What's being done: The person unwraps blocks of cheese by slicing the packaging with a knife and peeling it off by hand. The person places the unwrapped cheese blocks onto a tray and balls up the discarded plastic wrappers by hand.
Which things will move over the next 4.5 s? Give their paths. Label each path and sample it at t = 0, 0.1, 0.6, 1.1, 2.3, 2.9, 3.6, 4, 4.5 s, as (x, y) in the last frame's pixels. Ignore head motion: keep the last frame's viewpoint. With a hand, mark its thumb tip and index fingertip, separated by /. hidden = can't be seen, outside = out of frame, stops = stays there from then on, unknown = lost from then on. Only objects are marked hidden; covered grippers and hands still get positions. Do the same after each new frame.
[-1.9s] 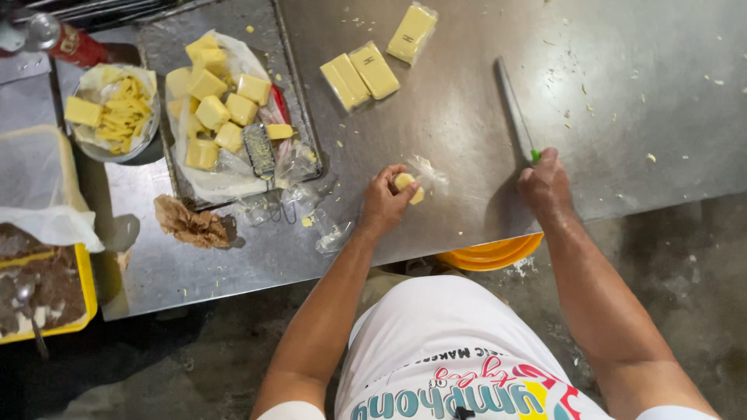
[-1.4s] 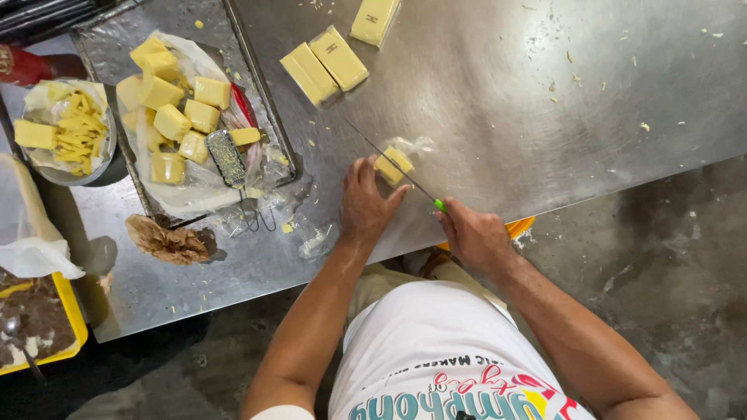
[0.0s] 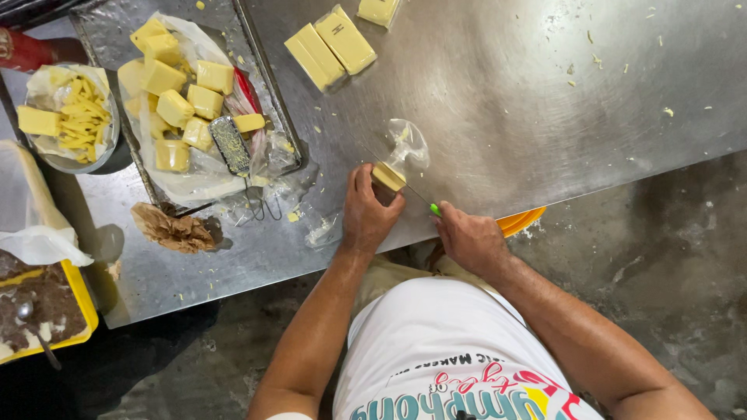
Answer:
green-handled knife: (421, 198) (420, 199) (414, 201) (433, 219) (435, 88) stops
small yellow cheese block: (389, 176) (388, 176) (382, 182) (376, 186) (374, 184) (370, 182) (368, 173) (370, 179) (360, 189)
clear plastic wrapper: (406, 144) (404, 142) (404, 153) (396, 154) (368, 156) (396, 157) (368, 159) (370, 158) (380, 150)
left hand: (401, 193)/(371, 163) (405, 191)/(371, 162) (395, 195)/(371, 168) (391, 199)/(364, 172) (390, 197)/(366, 173) (377, 185)/(374, 160) (383, 187)/(368, 163) (387, 188)/(372, 164) (354, 169)/(356, 157)
right hand: (435, 221)/(445, 217) (435, 221)/(444, 216) (427, 221)/(436, 215) (453, 243)/(457, 226) (386, 178)/(387, 177) (396, 159)/(397, 172) (382, 179)/(383, 166) (386, 179)/(389, 172) (400, 139)/(398, 146)

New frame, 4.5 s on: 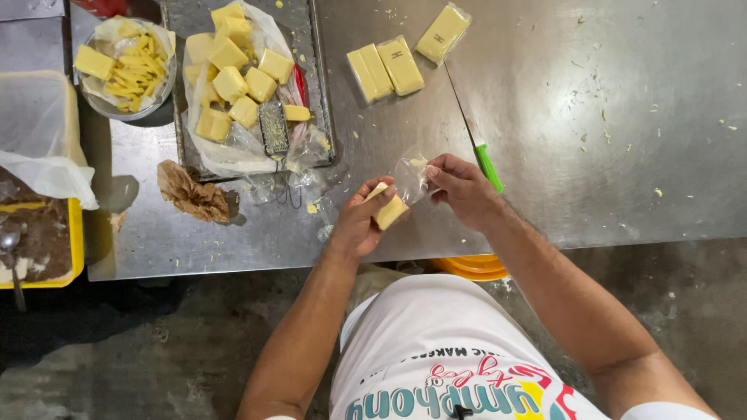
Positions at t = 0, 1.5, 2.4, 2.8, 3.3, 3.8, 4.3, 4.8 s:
green-handled knife: (473, 132) (473, 132) (473, 132) (473, 132) (473, 132) (473, 132) (473, 132) (481, 151)
small yellow cheese block: (388, 208) (392, 194) (400, 195) (383, 209) (312, 217) (264, 65) (269, 62) (269, 62)
yellow cheese block: (370, 73) (370, 73) (370, 73) (370, 73) (370, 73) (370, 73) (369, 97) (428, 102)
clear plastic wrapper: (412, 177) (382, 178) (400, 167) (376, 174) (379, 179) (419, 187) (469, 168) (372, 124)
left hand: (389, 188)/(389, 179) (384, 183)/(377, 185) (385, 182)/(392, 178) (356, 183)/(395, 194) (313, 220)/(342, 201) (293, 76)/(275, 60) (392, 127)/(363, 65) (425, 146)/(390, 72)
right hand: (433, 171)/(429, 178) (409, 194)/(411, 190) (422, 187)/(426, 182) (411, 196)/(413, 192) (413, 156)/(415, 165) (467, 199)/(464, 208) (528, 158)/(519, 163) (476, 181)/(497, 148)

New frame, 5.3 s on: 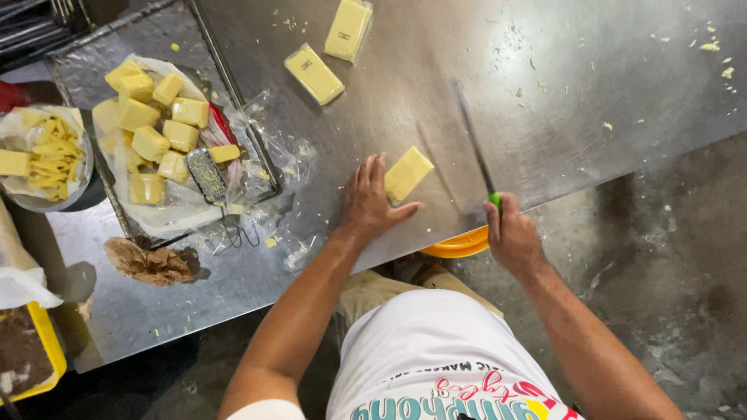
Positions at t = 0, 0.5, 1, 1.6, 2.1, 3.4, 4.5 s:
green-handled knife: (487, 177) (437, 219) (455, 214) (447, 219) (439, 223) (432, 226) (426, 218)
yellow cheese block: (405, 174) (412, 184) (409, 184) (412, 184) (420, 182) (410, 187) (402, 193)
left hand: (410, 216)/(388, 161) (409, 210)/(391, 177) (400, 183)/(401, 191) (401, 214)/(391, 171) (411, 209)/(396, 174) (406, 214)/(389, 182) (405, 216)/(393, 182)
right hand: (490, 207)/(496, 203) (450, 250)/(461, 252) (464, 245)/(472, 246) (457, 248)/(465, 246) (450, 253)/(460, 257) (444, 259)/(456, 261) (438, 247)/(452, 252)

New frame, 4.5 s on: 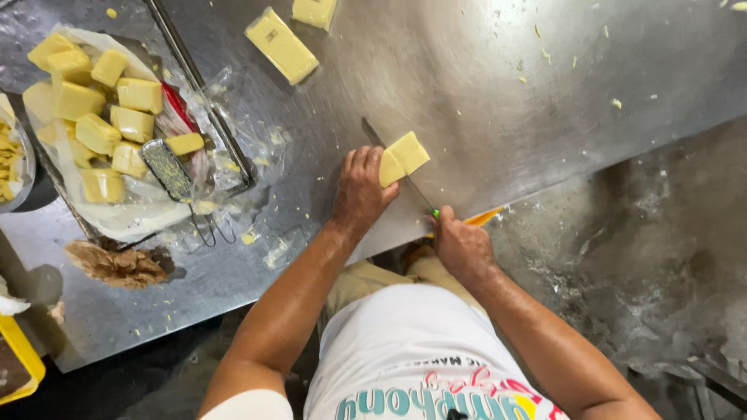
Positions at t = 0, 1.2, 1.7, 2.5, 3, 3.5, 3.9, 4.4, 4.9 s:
green-handled knife: (418, 192) (427, 103) stops
yellow cheese block: (390, 169) (379, 181) (370, 168) (361, 172) (367, 210) (350, 191) (344, 170) (319, 158) (273, 173)
half block of yellow cheese: (410, 152) (407, 166) (397, 157) (393, 170) (419, 168) (382, 193) stops
clear plastic wrapper: hidden hidden hidden hidden (390, 210) (362, 176) (350, 160) (322, 172) (284, 152)
left hand: (395, 189)/(381, 152) (393, 199)/(380, 157) (397, 179)/(381, 154) (389, 187)/(378, 153) (366, 231)/(389, 206) (350, 173)/(358, 176) (352, 155)/(347, 158) (285, 146)/(308, 133) (260, 163)/(272, 129)
right hand: (431, 221)/(446, 225) (404, 148)/(391, 151) (396, 149)/(385, 145) (386, 146)/(381, 148) (409, 178)/(399, 161) (375, 176)/(372, 172) (358, 143)/(359, 149) (332, 154)/(331, 158) (346, 113)/(338, 110)

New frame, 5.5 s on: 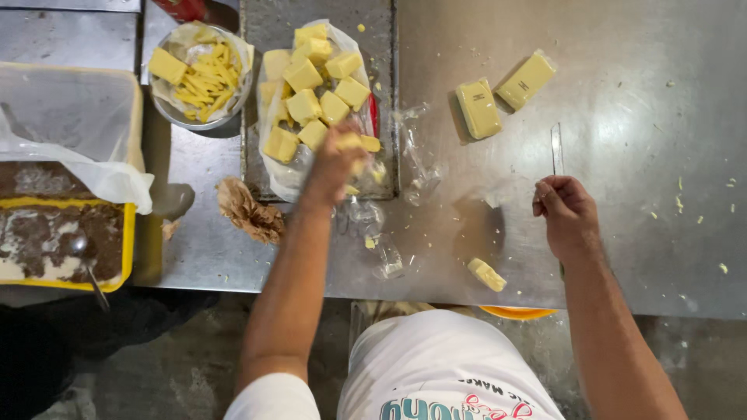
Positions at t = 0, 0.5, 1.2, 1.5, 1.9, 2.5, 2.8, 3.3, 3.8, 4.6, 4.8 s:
green-handled knife: (558, 173) (558, 173) (558, 173) (558, 173) (556, 224) (524, 253) (503, 214) (505, 226) (503, 225) (507, 237) (526, 277)
yellow cheese block: (348, 147) (280, 138) (296, 166) stops
half block of yellow cheese: (487, 275) (487, 275) (495, 253) (479, 244) (451, 224) (465, 215) (488, 220) (488, 218) (487, 221) (486, 219) (494, 226)
clear plastic wrapper: (504, 196) (546, 191) stops
left hand: (365, 155)/(356, 130) (304, 142)/(260, 123) (495, 258)/(494, 228) (487, 264)/(483, 230) (457, 227)/(442, 216) (468, 232)/(458, 199) (488, 237)/(484, 205) (479, 234)/(483, 207) (484, 237)/(483, 205) (484, 235)/(479, 205) (484, 238)/(487, 209)
right hand: (542, 187)/(542, 187) (481, 288)/(498, 248) (519, 234)/(501, 257) (524, 233)/(530, 229) (555, 251)/(561, 247) (523, 283)/(528, 284) (497, 251)/(508, 255) (504, 257)/(515, 263) (502, 253)/(512, 257) (507, 266)/(517, 270) (523, 303)/(534, 309)

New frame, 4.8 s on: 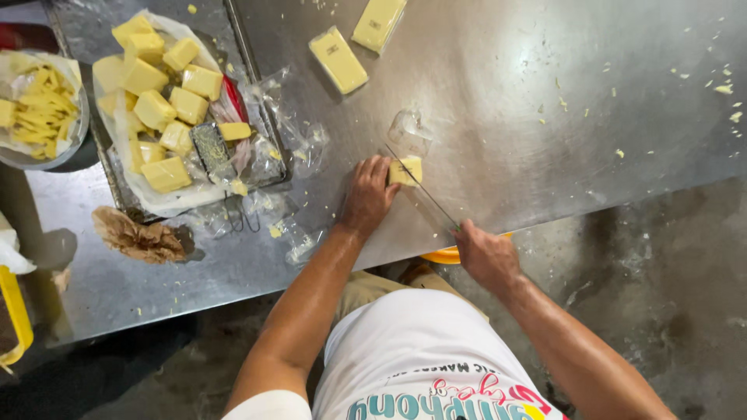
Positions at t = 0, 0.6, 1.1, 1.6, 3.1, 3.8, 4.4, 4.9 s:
green-handled knife: (441, 209) (463, 159) (463, 159) (463, 159) (463, 159) (463, 159) (463, 159) (456, 137)
half block of yellow cheese: (405, 170) (401, 177) (385, 195) (360, 198) (338, 226) (232, 172) (126, 121) (126, 121)
wrapped yellow cheese block: (338, 61) (338, 61) (338, 61) (338, 61) (338, 61) (338, 61) (329, 73) (362, 194)
clear plastic wrapper: hidden hidden (403, 192) (379, 199) (367, 197) (409, 155) (421, 171) (421, 171)
left hand: (398, 185)/(388, 155) (398, 196)/(391, 165) (384, 208)/(383, 174) (353, 164)/(373, 172) (351, 213)/(351, 196) (244, 169)/(238, 151) (272, 149)/(243, 121) (370, 222)/(354, 178)
right hand: (453, 234)/(465, 237) (424, 195)/(420, 165) (413, 187)/(408, 185) (401, 206)/(396, 205) (369, 169)/(378, 188) (411, 132)/(429, 148) (344, 100)/(368, 77) (470, 178)/(482, 139)

